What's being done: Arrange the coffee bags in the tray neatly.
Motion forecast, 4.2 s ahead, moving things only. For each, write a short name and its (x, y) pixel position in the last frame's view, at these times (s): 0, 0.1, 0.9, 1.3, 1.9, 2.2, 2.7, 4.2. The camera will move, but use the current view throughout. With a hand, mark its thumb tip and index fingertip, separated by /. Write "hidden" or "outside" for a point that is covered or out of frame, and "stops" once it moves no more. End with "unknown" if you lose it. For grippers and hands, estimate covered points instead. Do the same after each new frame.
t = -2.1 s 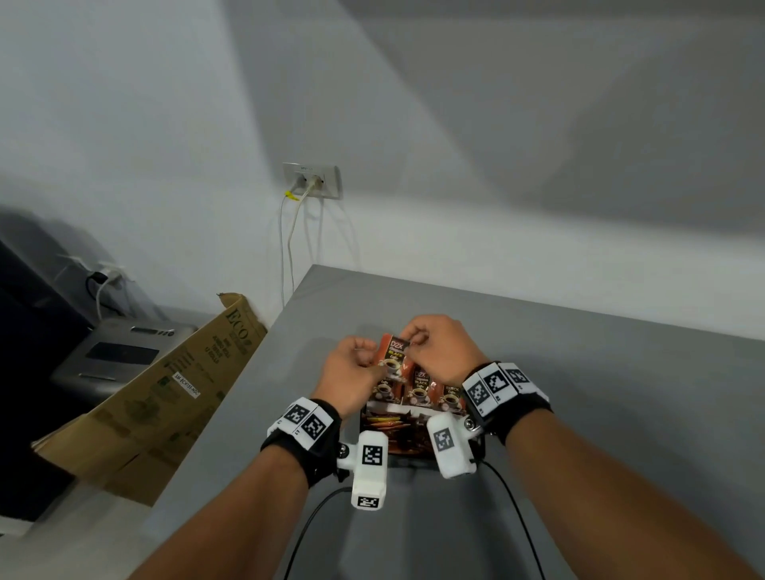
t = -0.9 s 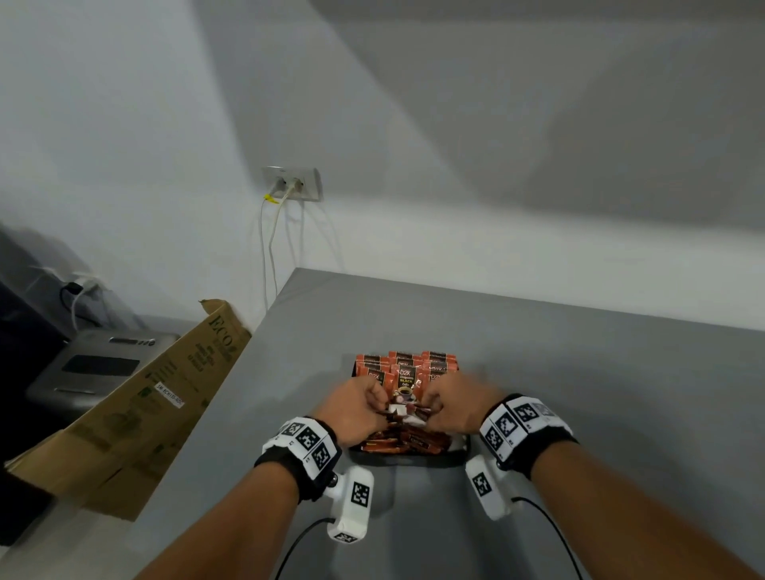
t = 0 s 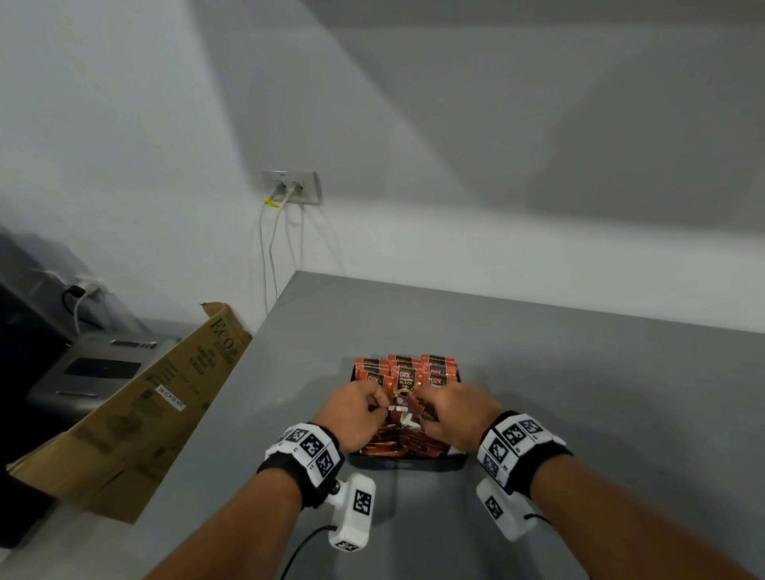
bunch of orange coffee sachets: (404, 415) (404, 413) (407, 367) (404, 362) (394, 353) (402, 350) (412, 341) (399, 369)
left hand: (385, 407)/(388, 406) (386, 410)/(389, 408) (410, 371)/(419, 361) (410, 374)/(407, 350) (395, 366)/(387, 343) (401, 366)/(388, 340) (389, 344)/(385, 343) (412, 381)/(421, 371)
right hand: (422, 419)/(420, 401) (427, 417)/(421, 407) (398, 379)/(396, 335) (394, 372)/(401, 321) (439, 331)/(444, 311) (411, 352)/(415, 348) (425, 337)/(422, 327) (393, 405)/(380, 335)

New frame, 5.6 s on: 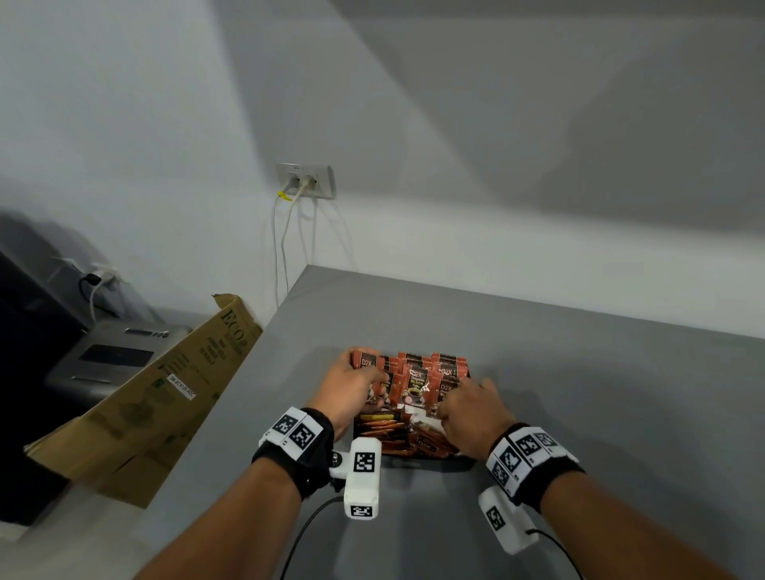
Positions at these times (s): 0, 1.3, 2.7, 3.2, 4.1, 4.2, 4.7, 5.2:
bunch of orange coffee sachets: (368, 365) (354, 365) (343, 365) hidden hidden hidden hidden hidden
left hand: (383, 376)/(382, 360) (367, 376)/(364, 357) (360, 370)/(354, 365) (358, 377)/(362, 366) (369, 414)/(372, 396) (370, 418)/(376, 398) (367, 413)/(388, 416) (373, 411)/(374, 405)
right hand: (446, 412)/(443, 419) (424, 380)/(409, 383) (401, 383)/(381, 378) (421, 355)/(412, 356) (414, 424)/(411, 403) (415, 427)/(411, 408) (416, 417)/(419, 409) (416, 419)/(424, 406)

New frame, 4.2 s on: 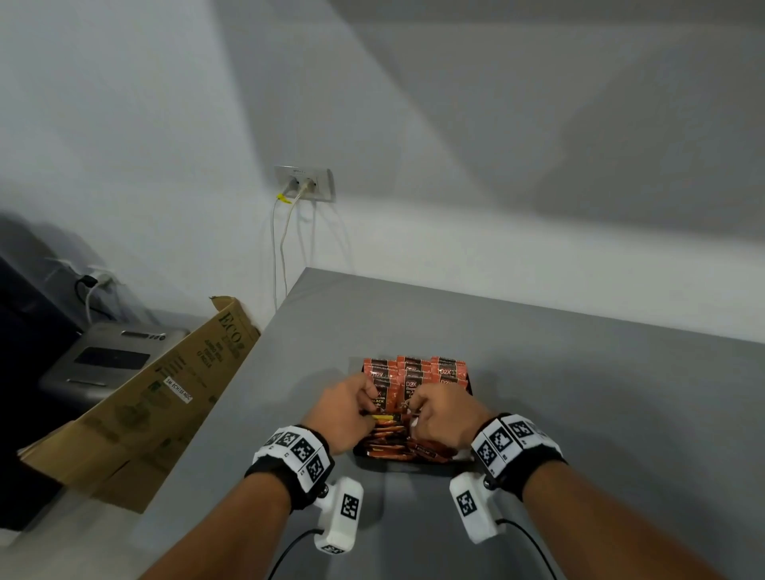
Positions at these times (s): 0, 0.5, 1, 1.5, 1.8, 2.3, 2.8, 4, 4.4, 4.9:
bunch of orange coffee sachets: (390, 421) (393, 415) (390, 411) (384, 383) (395, 355) (398, 354) (401, 348) (405, 361) (408, 354) (398, 369)
left hand: (370, 422)/(375, 402) (366, 417)/(388, 420) (372, 415)/(373, 410) (373, 393)/(367, 378) (397, 356)/(397, 345) (407, 361)/(409, 350) (403, 354)/(399, 338) (403, 366)/(397, 351) (387, 358)/(389, 350) (405, 373)/(421, 365)
right hand: (414, 431)/(410, 412) (416, 421)/(418, 413) (416, 423)/(424, 410) (407, 403)/(408, 380) (392, 375)/(388, 348) (404, 375)/(393, 333) (413, 348)/(404, 336) (420, 357)/(408, 345) (419, 360)/(409, 343) (392, 406)/(387, 333)

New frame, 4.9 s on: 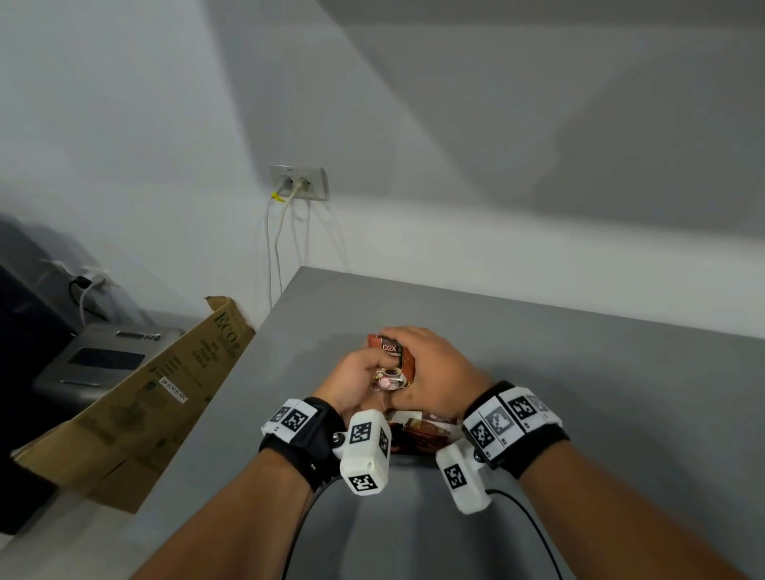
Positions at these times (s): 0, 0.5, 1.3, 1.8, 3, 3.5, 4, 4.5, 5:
bunch of orange coffee sachets: (391, 362) (389, 357) (358, 358) (360, 365) (388, 369) (339, 364) (370, 373) hidden hidden
left hand: (397, 366)/(413, 358) (403, 359)/(402, 328) (371, 364)/(361, 337) (374, 379)/(362, 348) (401, 393)/(392, 358) (344, 376)/(353, 365) (383, 396)/(375, 372) (334, 389)/(337, 377) (361, 413)/(368, 394)
right hand: (385, 399)/(380, 327) (394, 346)/(396, 313) (431, 379)/(415, 385) (420, 380)/(414, 378) (414, 372)/(412, 355) (421, 387)/(395, 386) (379, 371)/(372, 364) (388, 391)/(361, 381) (413, 380)/(399, 382)

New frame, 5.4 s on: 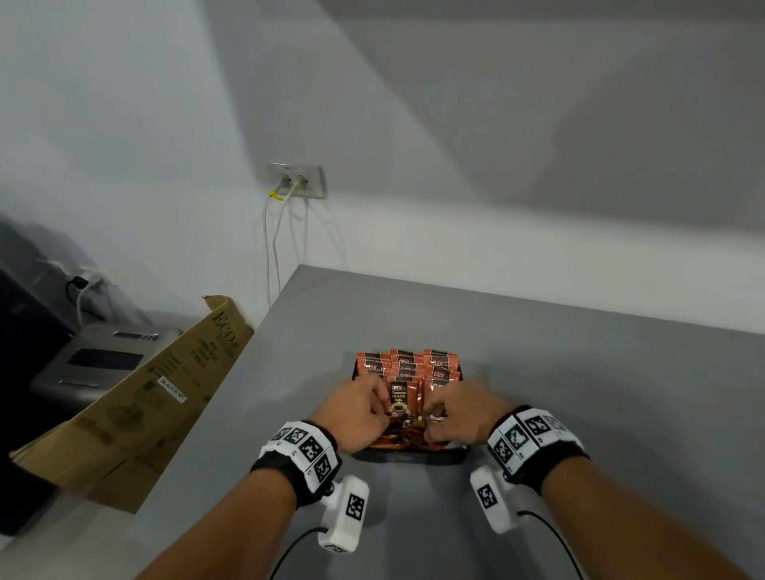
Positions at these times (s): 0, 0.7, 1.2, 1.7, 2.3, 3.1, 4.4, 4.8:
bunch of orange coffee sachets: (409, 429) (412, 430) (421, 395) (406, 368) (393, 357) (391, 349) (396, 371) (394, 379)
left hand: (381, 418)/(387, 402) (397, 435)/(401, 431) (411, 423)/(399, 396) (404, 376)/(416, 363) (403, 367)/(398, 336) (405, 366)/(390, 330) (411, 375)/(421, 360) (406, 373)/(405, 337)
right hand: (425, 431)/(424, 414) (426, 423)/(417, 414) (439, 393)/(441, 398) (399, 390)/(394, 341) (409, 370)/(419, 340) (406, 351)/(408, 342) (390, 381)/(386, 351) (389, 411)/(373, 341)

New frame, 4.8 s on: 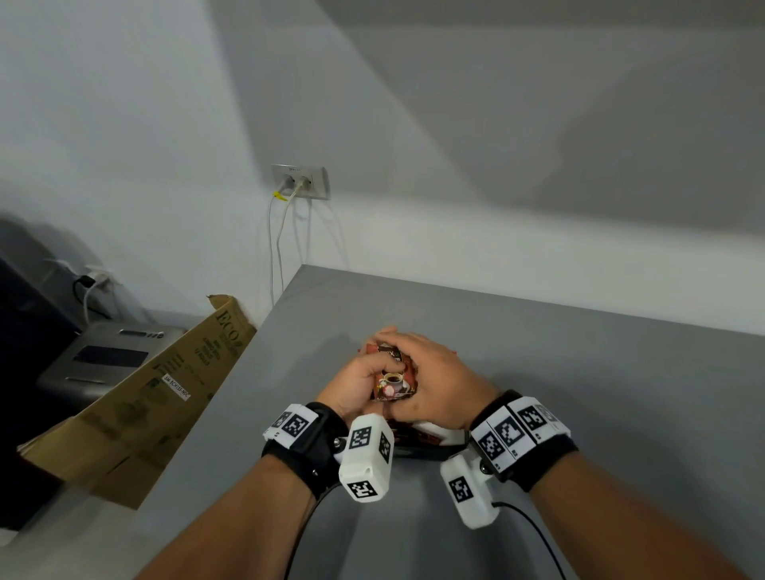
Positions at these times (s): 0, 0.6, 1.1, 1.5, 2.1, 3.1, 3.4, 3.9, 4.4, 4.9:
bunch of orange coffee sachets: (393, 373) (396, 362) (374, 358) (365, 361) (390, 366) (372, 365) (365, 366) (390, 367) hidden hidden
orange coffee sachet: hidden hidden (419, 363) (435, 400) (440, 409) (440, 409) hidden hidden hidden hidden
orange coffee sachet: hidden hidden hidden hidden hidden (413, 376) (435, 408) (431, 418) hidden hidden
left hand: (405, 367)/(405, 333) (423, 372)/(402, 331) (397, 361)/(386, 336) (370, 375)/(371, 354) (412, 394)/(402, 359) (398, 383)/(393, 362) (373, 386)/(382, 371) (384, 386)/(389, 366) (344, 388)/(345, 378) (367, 422)/(363, 397)
right hand: (388, 404)/(374, 337) (418, 357)/(410, 350) (429, 355)/(428, 354) (448, 393)/(439, 392) (411, 374)/(404, 362) (431, 373)/(423, 369) (458, 397)/(446, 401) (403, 377)/(398, 364) (386, 390)/(367, 386) (379, 418)/(384, 409)

